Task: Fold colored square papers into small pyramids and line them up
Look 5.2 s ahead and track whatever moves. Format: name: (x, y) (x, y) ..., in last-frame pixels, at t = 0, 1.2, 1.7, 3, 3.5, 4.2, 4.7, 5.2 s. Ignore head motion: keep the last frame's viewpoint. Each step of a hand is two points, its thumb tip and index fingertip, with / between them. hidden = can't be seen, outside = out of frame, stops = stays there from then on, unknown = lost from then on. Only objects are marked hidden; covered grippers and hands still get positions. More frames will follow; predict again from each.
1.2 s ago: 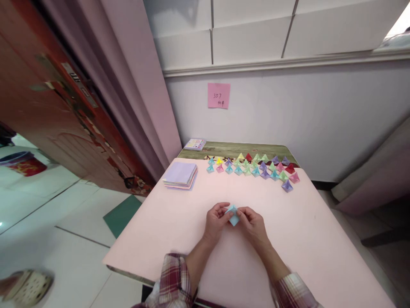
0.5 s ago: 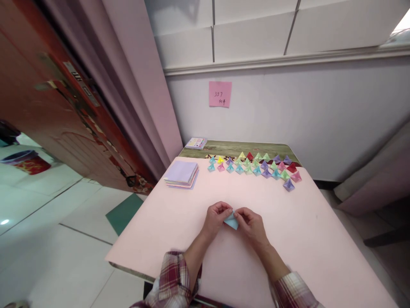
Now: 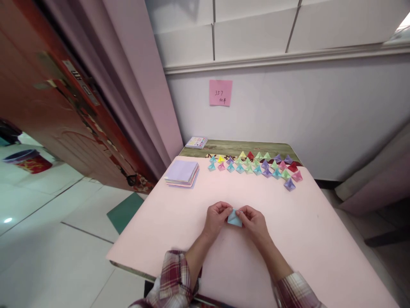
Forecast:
light blue folded paper pyramid: (234, 219) (235, 209) (237, 211) (235, 203) (235, 205) (234, 205) (237, 215) (238, 208)
left hand: (233, 209)/(232, 210) (230, 205)/(229, 208) (233, 208)/(232, 209) (229, 203)/(227, 204) (231, 204)/(231, 207) (229, 203)/(228, 205) (237, 209)/(236, 211) (242, 213)/(240, 206)
right hand: (237, 211)/(239, 217) (237, 214)/(237, 205) (241, 210)/(237, 212) (240, 210)/(241, 214) (238, 212)/(237, 217) (243, 207)/(243, 206) (240, 210)/(237, 212) (243, 208)/(243, 209)

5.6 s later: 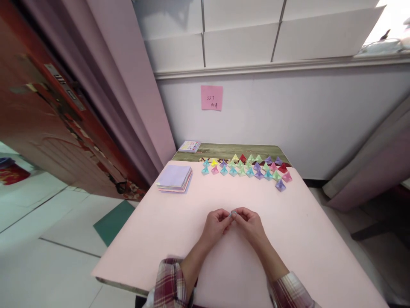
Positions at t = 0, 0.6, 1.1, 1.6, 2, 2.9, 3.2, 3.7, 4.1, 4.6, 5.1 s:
light blue folded paper pyramid: (232, 215) (231, 213) (232, 208) (231, 206) (230, 208) (227, 212) (227, 210) (228, 210) (227, 210) (226, 210) (232, 213)
left hand: (234, 216)/(232, 222) (232, 214)/(229, 221) (227, 211)/(224, 213) (231, 212)/(229, 212) (223, 205)/(227, 209) (228, 210)/(223, 210) (232, 216)/(229, 206) (230, 214)/(231, 208) (229, 214)/(230, 209) (228, 214)/(228, 209) (232, 216)/(233, 209)
right hand: (233, 214)/(233, 215) (233, 213)/(232, 212) (236, 211)/(235, 211) (236, 212)/(238, 207) (234, 216)/(235, 213) (231, 218)/(230, 214) (233, 217)/(232, 209) (231, 218)/(230, 211) (231, 218)/(229, 210) (232, 220)/(227, 210) (236, 216)/(233, 211)

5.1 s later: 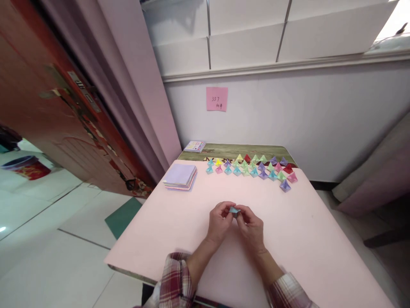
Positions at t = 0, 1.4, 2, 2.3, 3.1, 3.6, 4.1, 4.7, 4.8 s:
left hand: (235, 213)/(236, 207) (230, 208)/(228, 213) (231, 212)/(232, 210) (232, 217)/(231, 210) (231, 210)/(232, 212) (231, 210)/(229, 205) (228, 207)/(226, 209) (232, 212)/(230, 213) (232, 212)/(229, 213)
right hand: (239, 213)/(236, 209) (228, 218)/(230, 225) (234, 212)/(233, 215) (235, 213)/(233, 208) (235, 210)/(235, 215) (235, 211)/(237, 208) (231, 215)/(231, 216) (236, 216)/(236, 217) (237, 216)/(234, 216)

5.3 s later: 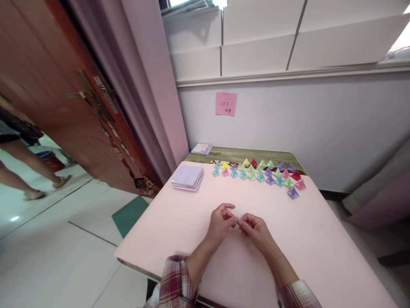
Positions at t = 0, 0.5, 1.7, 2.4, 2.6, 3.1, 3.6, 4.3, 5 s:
light blue folded paper pyramid: (238, 222) (240, 215) (238, 212) (240, 213) (240, 215) (237, 217) (238, 214) (240, 204) (241, 207)
left hand: (239, 218)/(234, 209) (241, 216)/(238, 220) (229, 210)/(231, 210) (236, 213)/(238, 214) (234, 213)/(237, 215) (230, 215)/(234, 216) (233, 214)/(237, 215) (237, 207)/(237, 208) (235, 206)/(237, 206)
right hand: (238, 221)/(241, 228) (243, 216)/(244, 224) (249, 212)/(246, 209) (246, 213)/(243, 213) (245, 214)/(242, 214) (244, 215)/(241, 212) (243, 214)/(240, 212) (246, 206)/(243, 208) (251, 209)/(246, 206)

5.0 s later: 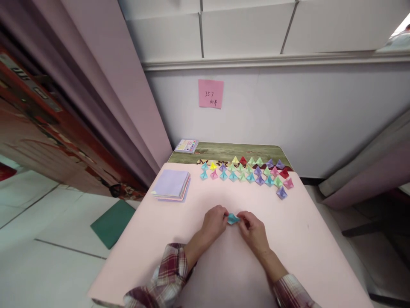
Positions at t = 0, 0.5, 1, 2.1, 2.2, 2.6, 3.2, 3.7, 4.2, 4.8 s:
left hand: (226, 218)/(229, 218) (228, 219)/(230, 221) (229, 217)/(230, 220) (233, 217)/(234, 219) (233, 217)/(234, 220) (232, 216)/(231, 219) (229, 220)/(232, 219) (231, 219)/(233, 219) (235, 221)/(239, 217) (204, 204)/(208, 204)
right hand: (243, 221)/(238, 217) (236, 220)/(238, 223) (240, 221)/(236, 221) (239, 221)/(237, 220) (239, 221)/(237, 220) (239, 218)/(237, 221) (240, 217)/(238, 220) (237, 218)/(237, 220) (247, 214)/(248, 225) (239, 213)/(239, 217)

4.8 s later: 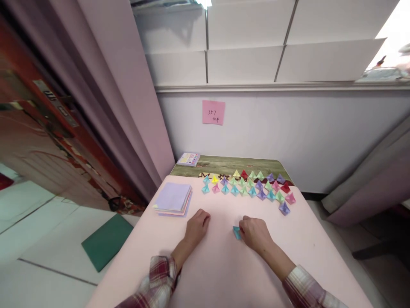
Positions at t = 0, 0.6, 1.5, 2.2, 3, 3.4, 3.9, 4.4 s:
light blue folded paper pyramid: (237, 232) (230, 166) (227, 174) stops
lavender square paper sheet: (173, 197) (173, 197) (173, 197) (173, 197) (173, 199) (175, 203) (191, 198) (243, 241)
left hand: (207, 218)/(211, 219) (206, 216)/(210, 219) (205, 217)/(208, 219) (208, 217)/(211, 218) (181, 216)/(178, 203) (182, 217)/(177, 214) (186, 214)/(191, 213) (223, 254)/(234, 252)
right hand: (243, 228)/(243, 233) (235, 165)/(235, 167) (231, 167)/(233, 168) (254, 238)/(258, 249) (254, 246)/(255, 250) (254, 246)/(255, 250) (254, 246)/(255, 249) (266, 250)/(254, 236)

